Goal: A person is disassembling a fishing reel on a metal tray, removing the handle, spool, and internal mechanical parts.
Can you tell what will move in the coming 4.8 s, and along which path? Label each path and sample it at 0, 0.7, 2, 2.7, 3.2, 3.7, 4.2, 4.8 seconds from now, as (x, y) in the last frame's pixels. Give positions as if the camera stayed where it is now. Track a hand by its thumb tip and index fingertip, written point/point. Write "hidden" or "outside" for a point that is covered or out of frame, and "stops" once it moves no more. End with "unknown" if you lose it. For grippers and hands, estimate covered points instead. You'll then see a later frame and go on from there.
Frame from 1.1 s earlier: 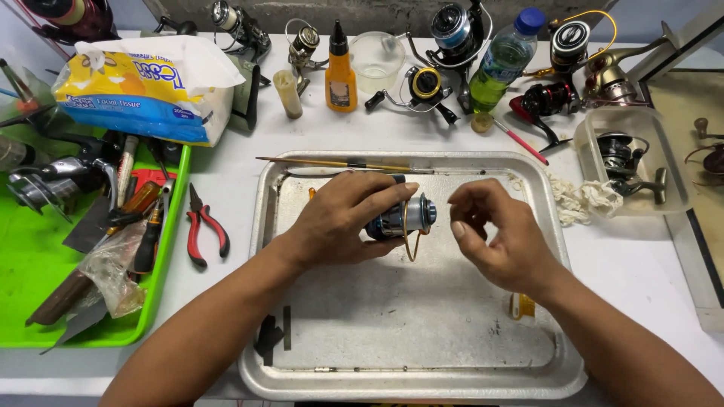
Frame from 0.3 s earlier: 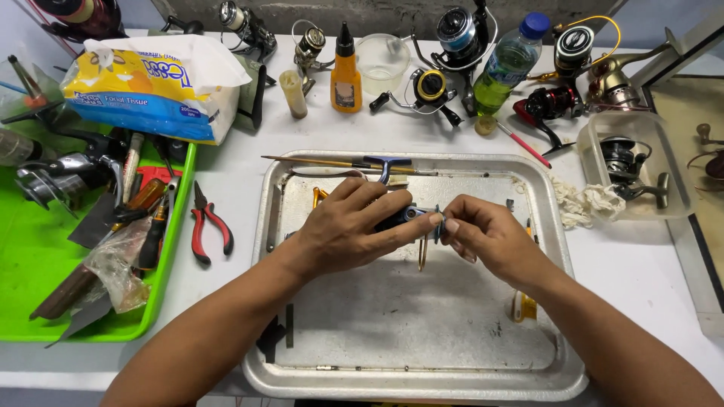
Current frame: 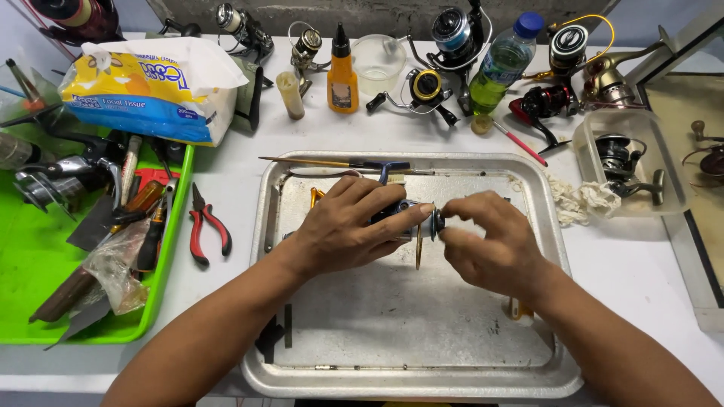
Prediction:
blue and black spinning reel with gold bail: (404, 219) (404, 217) (405, 216) (402, 221) (405, 235) (402, 218) stops
left hand: (405, 229)/(429, 212) (408, 223)/(435, 216) (406, 220)/(436, 219) (405, 234)/(431, 211) (412, 257)/(431, 200) (404, 240)/(420, 190) (403, 236)/(429, 214) (403, 236)/(425, 201)
right hand: (437, 233)/(437, 235) (453, 218)/(452, 221) (442, 228)/(439, 223) (432, 232)/(435, 227) (437, 233)/(445, 233) (456, 219)/(452, 211) (443, 234)/(442, 211) (450, 223)/(453, 214)

